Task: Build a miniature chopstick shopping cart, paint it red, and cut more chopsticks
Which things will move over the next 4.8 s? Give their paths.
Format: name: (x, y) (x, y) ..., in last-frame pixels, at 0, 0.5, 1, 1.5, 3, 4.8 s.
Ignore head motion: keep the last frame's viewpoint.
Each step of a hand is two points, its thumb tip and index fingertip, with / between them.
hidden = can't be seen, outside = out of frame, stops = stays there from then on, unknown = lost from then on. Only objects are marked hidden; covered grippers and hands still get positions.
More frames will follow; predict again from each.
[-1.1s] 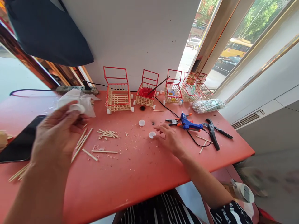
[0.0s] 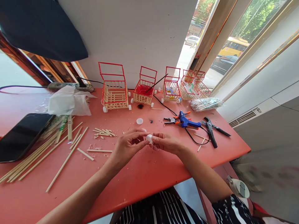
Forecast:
white plastic bottle cap: (149, 138) (149, 143) (148, 145) (146, 140) (147, 137) (151, 138)
left hand: (149, 140)/(151, 135) (149, 145)/(148, 142) (149, 147)/(149, 148) (150, 143)/(146, 142) (151, 140)/(145, 140) (149, 138)/(150, 138)
right hand: (152, 138)/(148, 141) (151, 140)/(149, 146) (149, 143)/(150, 149) (152, 134)/(149, 144) (145, 140)/(147, 140) (151, 138)/(152, 138)

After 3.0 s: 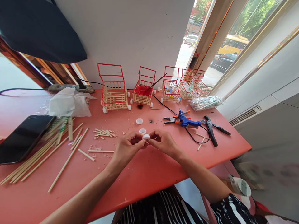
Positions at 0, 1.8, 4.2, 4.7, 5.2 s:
white plastic bottle cap: (146, 137) (150, 137) (150, 118) stops
left hand: (150, 140)/(145, 139) (148, 138)/(150, 138) (148, 120)/(150, 118) (147, 120)/(148, 111) (141, 123)/(142, 120)
right hand: (144, 140)/(147, 139) (150, 138)/(151, 137) unknown

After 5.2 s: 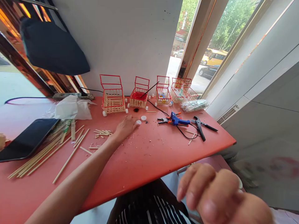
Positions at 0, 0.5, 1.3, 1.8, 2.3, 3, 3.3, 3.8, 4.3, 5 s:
white plastic bottle cap: hidden hidden hidden hidden hidden hidden hidden (163, 95) (157, 102) (140, 122)
left hand: (137, 123)/(138, 121) (128, 125)/(132, 121) (135, 122)/(135, 119) (121, 135)/(124, 136) (136, 142)/(139, 146) (135, 144)/(138, 149) (135, 143)/(139, 148) (136, 142)/(139, 148) (136, 142)/(139, 148) (133, 132)/(133, 126)
right hand: outside/(217, 212) (155, 164)/(152, 162) (157, 164)/(153, 164) (143, 136)/(142, 138) (172, 97)/(169, 97) (160, 97)/(163, 94) (161, 97)/(163, 94) (162, 93)/(163, 95) unknown

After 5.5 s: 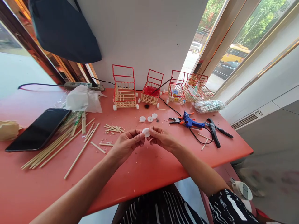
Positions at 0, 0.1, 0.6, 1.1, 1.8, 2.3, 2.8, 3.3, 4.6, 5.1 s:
white plastic bottle cap: (146, 132) (146, 132) (147, 132) (146, 133) (148, 136) (146, 138) (147, 138) (147, 139) (151, 132) (152, 117)
left hand: (144, 134)/(144, 135) (145, 134)/(145, 136) (147, 134)/(145, 130) (147, 136)/(147, 128) (150, 139)/(151, 129) (148, 141)/(150, 137) (150, 139)/(149, 136) (150, 140)/(146, 138) (145, 134)/(143, 133) (141, 131)/(140, 131)
right hand: (149, 130)/(147, 134) (149, 130)/(147, 135) (148, 134)/(148, 134) (150, 133)/(147, 125) (144, 134)/(148, 135) (144, 139)/(149, 141) (144, 139)/(148, 139) (143, 139)/(148, 140) (148, 135)/(148, 130) (149, 121)/(149, 116)

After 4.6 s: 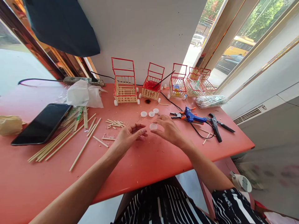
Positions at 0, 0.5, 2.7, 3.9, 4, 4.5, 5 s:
white plastic bottle cap: (153, 126) (154, 112) stops
long wooden chopstick: (85, 144) (85, 144) hidden (153, 143) (152, 143) (157, 149) (138, 157)
chopstick packet with clear and green wrapper: (85, 117) (85, 117) (85, 117) (85, 117) (85, 117) (80, 107) (57, 155)
right hand: (150, 130)/(150, 125) (151, 117)/(150, 111) (157, 119)/(154, 117) (150, 122)/(152, 132) (149, 123)/(151, 133) (147, 122)/(153, 132) unknown

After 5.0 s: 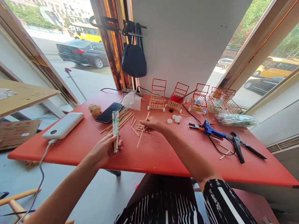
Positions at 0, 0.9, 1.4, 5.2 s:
long wooden chopstick: (162, 138) (129, 130) stops
chopstick packet with clear and green wrapper: (116, 131) (170, 126) (168, 143) (180, 143)
left hand: (121, 135)/(117, 137) (172, 140)/(166, 148) (165, 121)/(166, 126) unknown

